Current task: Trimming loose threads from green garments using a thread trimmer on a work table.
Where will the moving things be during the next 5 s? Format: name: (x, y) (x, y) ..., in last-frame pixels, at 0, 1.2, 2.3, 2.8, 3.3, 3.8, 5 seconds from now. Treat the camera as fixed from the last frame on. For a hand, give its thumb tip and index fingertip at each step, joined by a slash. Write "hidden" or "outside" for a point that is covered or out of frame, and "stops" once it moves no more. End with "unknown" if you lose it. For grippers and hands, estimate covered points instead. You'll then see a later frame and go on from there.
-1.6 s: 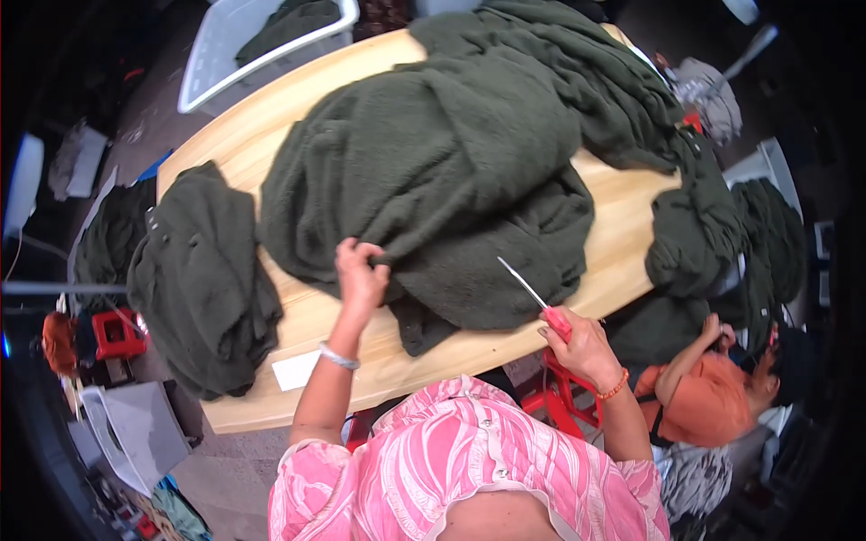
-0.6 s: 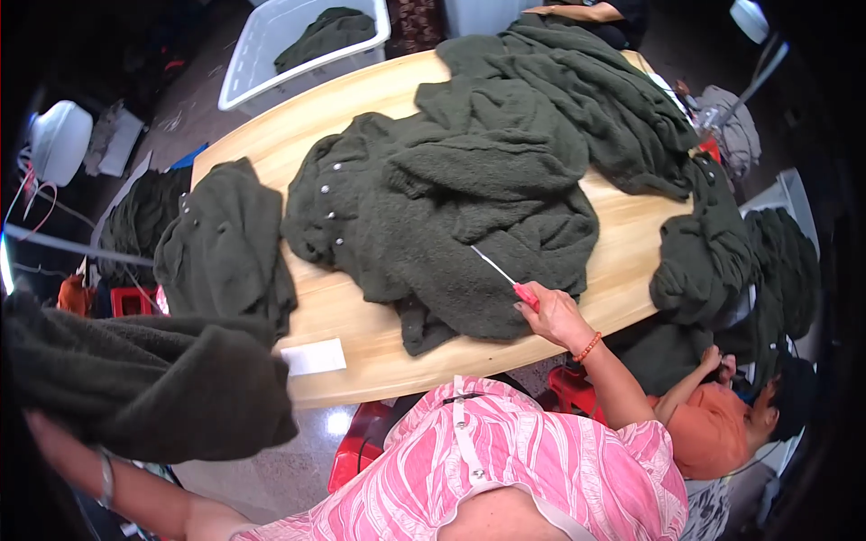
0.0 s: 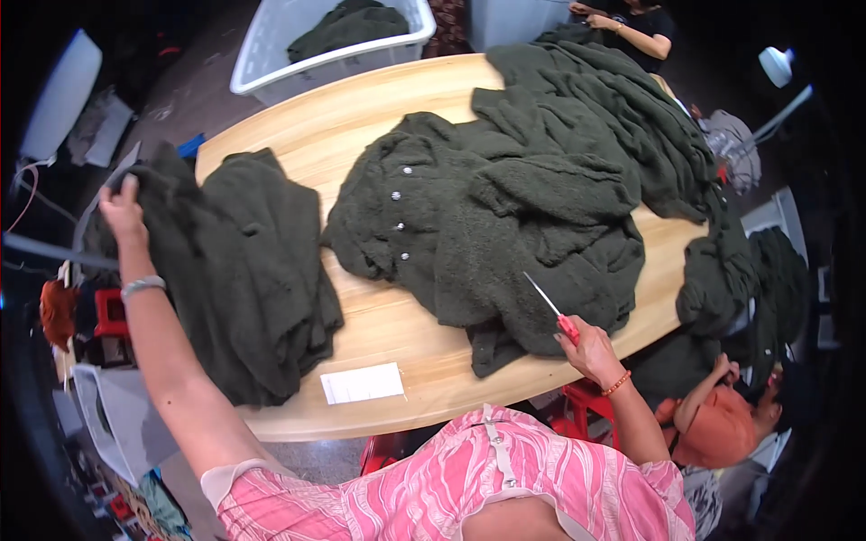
red-handled thread trimmer: (559, 315) (463, 222) (451, 274) (456, 308) (474, 325) (479, 338) (570, 224)
dark green knit cardigan: (223, 291) (250, 283) stops
left hand: (132, 181)/(122, 177) (405, 179)/(399, 174) (388, 210)/(389, 203) (395, 241)/(402, 237) (399, 263)/(405, 257) (372, 279)/(381, 272) (430, 175)/(403, 161)
right hand: (562, 336)/(568, 325) (474, 246)/(487, 241) (466, 295)/(477, 285) (474, 324)/(483, 313) (488, 346)/(498, 335) (490, 355)/(494, 341) (568, 246)/(578, 222)

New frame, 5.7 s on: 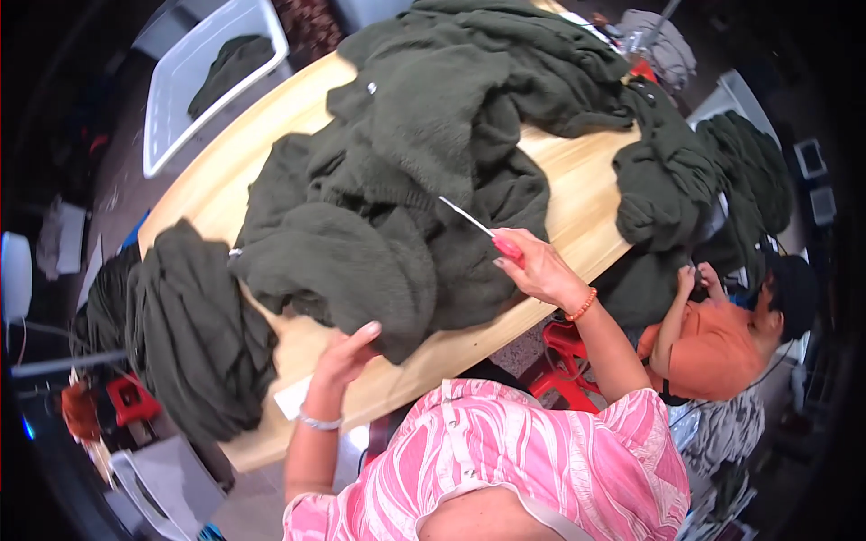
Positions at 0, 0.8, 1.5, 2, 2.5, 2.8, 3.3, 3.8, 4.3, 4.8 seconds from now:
red-handled thread trimmer: (492, 235) (448, 327) (348, 288) (426, 258) (485, 298) (458, 303) (430, 306) (446, 297) (470, 298) (480, 278)
dark green knit cardigan: (338, 257) (320, 265) (312, 257) (317, 263) (322, 258) (320, 259) (318, 259) (319, 259) (319, 268) (322, 268)
left hand: (369, 326)/(369, 305) (382, 327)/(372, 307) (422, 316)/(411, 294) (358, 305)/(354, 293) (375, 290)/(373, 286) (409, 305)/(405, 297) (414, 322)/(412, 324) (411, 319)/(408, 325) (355, 312)/(361, 328) (375, 336)/(364, 332)
right hand: (500, 263)/(497, 234) (468, 343)/(461, 321) (378, 308)/(367, 282) (443, 293)/(434, 270) (500, 313)/(495, 293) (477, 319)/(474, 297) (451, 317)/(449, 294) (468, 307)/(476, 286) (487, 314)/(481, 294) (492, 297)/(490, 279)

